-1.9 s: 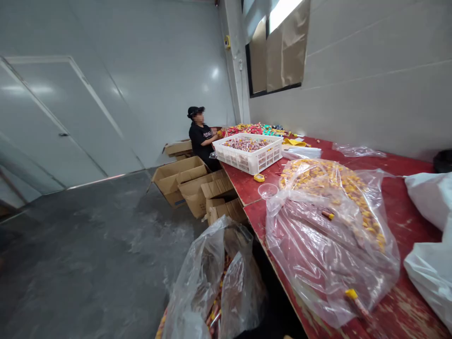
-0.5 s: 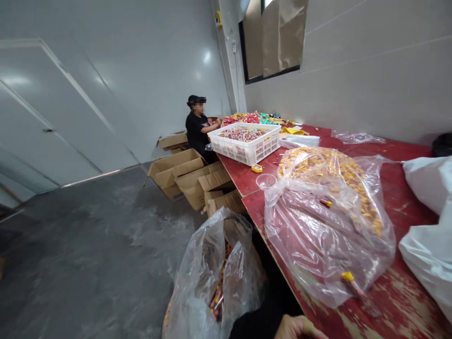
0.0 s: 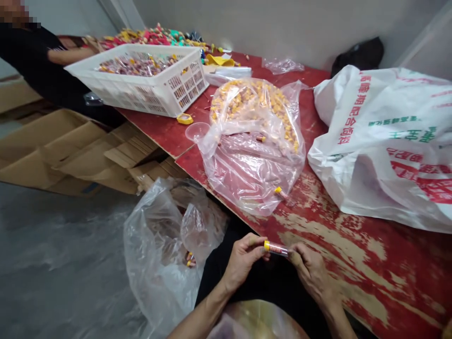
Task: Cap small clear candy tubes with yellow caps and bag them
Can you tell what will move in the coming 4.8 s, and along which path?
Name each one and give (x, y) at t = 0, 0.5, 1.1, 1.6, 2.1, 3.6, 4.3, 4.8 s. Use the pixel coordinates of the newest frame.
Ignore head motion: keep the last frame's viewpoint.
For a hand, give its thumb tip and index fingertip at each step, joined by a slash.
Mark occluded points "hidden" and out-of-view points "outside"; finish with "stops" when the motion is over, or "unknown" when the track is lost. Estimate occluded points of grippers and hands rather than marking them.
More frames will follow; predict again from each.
clear candy tube with yellow cap: (277, 249) (278, 248) (278, 249) (278, 250) (279, 252) (267, 269) (280, 255) (284, 250)
left hand: (268, 248)/(269, 242) (269, 248)/(269, 244) (267, 248)/(269, 243) (266, 249)/(267, 243) (270, 250)/(271, 247) (261, 224)/(281, 239) (259, 224)/(273, 231) (275, 254)/(273, 241)
right hand: (291, 248)/(290, 259) (290, 256)/(286, 249) (288, 256)/(283, 249) (290, 258)/(286, 251) (288, 254)/(283, 254) (274, 270)/(269, 265) (287, 257)/(282, 250) (290, 257)/(289, 243)

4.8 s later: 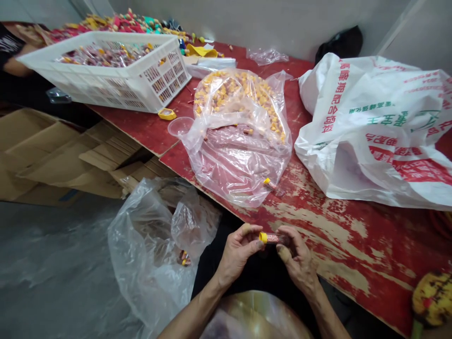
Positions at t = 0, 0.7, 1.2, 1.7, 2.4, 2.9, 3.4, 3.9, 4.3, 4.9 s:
clear candy tube with yellow cap: (273, 238) (275, 241) (308, 239) (307, 241) (279, 250) (279, 242) (275, 241) (210, 236) hidden hidden
clear candy tube with yellow cap: (271, 186) (271, 186) (271, 186) (271, 186) (271, 186) (271, 186) (271, 186) (271, 186) (271, 186) (271, 218)
left hand: (264, 243)/(262, 232) (268, 243)/(268, 233) (266, 239)/(267, 234) (265, 233)/(271, 234) (269, 246)/(271, 244) (270, 246)/(269, 237) (268, 242)/(267, 232) (198, 232)/(203, 226) unknown
right hand: (279, 245)/(277, 232) (279, 247)/(275, 238) (307, 240)/(308, 243) (306, 238)/(307, 243) (280, 251)/(275, 247) (284, 249)/(280, 241) (284, 240)/(278, 246) (274, 242)/(273, 240) (282, 207)/(282, 200) (282, 227)/(274, 216)

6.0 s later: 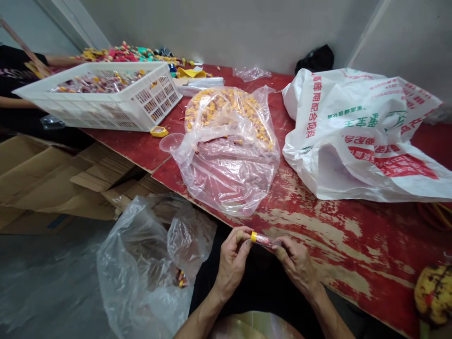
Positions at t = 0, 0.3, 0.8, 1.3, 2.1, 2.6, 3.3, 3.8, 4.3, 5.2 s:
left hand: (251, 239)/(254, 243) (251, 241)/(254, 244) (251, 242)/(254, 247) (251, 241)/(252, 245) (254, 247)/(253, 240) (256, 248)/(255, 241) stops
right hand: (276, 245)/(272, 246) (276, 246)/(273, 239) (277, 245)/(275, 247) (277, 246)/(274, 254) (276, 247)/(273, 246) (277, 247)/(275, 245) (278, 247)/(275, 239) (279, 246)/(279, 255) (281, 244)/(281, 257) (279, 247)/(276, 242)

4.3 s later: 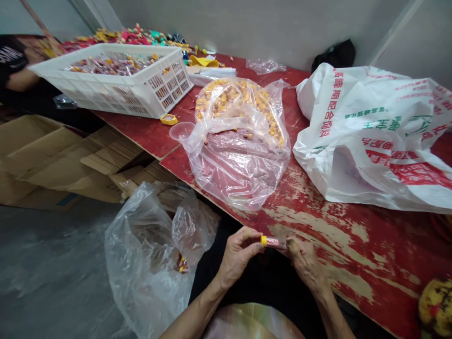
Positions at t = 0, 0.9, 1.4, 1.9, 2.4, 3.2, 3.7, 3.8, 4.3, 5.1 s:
right hand: (287, 241)/(285, 254) (285, 244)/(281, 239) (285, 243)/(283, 248) (285, 249)/(283, 243) (285, 243)/(284, 243) (285, 244)/(283, 244) (287, 241)/(283, 249) (287, 242)/(282, 242) (285, 244)/(282, 239) (284, 244)/(280, 238)

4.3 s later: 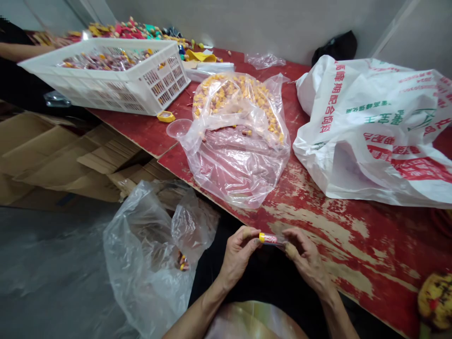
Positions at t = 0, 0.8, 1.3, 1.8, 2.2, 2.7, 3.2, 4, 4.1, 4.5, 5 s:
right hand: (285, 241)/(281, 236) (284, 241)/(280, 235) (282, 243)/(278, 238) (284, 247)/(281, 242) (286, 236)/(285, 245) (282, 243)/(280, 237) (279, 244)/(277, 237) (283, 239)/(281, 245) (283, 239)/(280, 241) (283, 242)/(282, 234) (283, 238)/(282, 237)

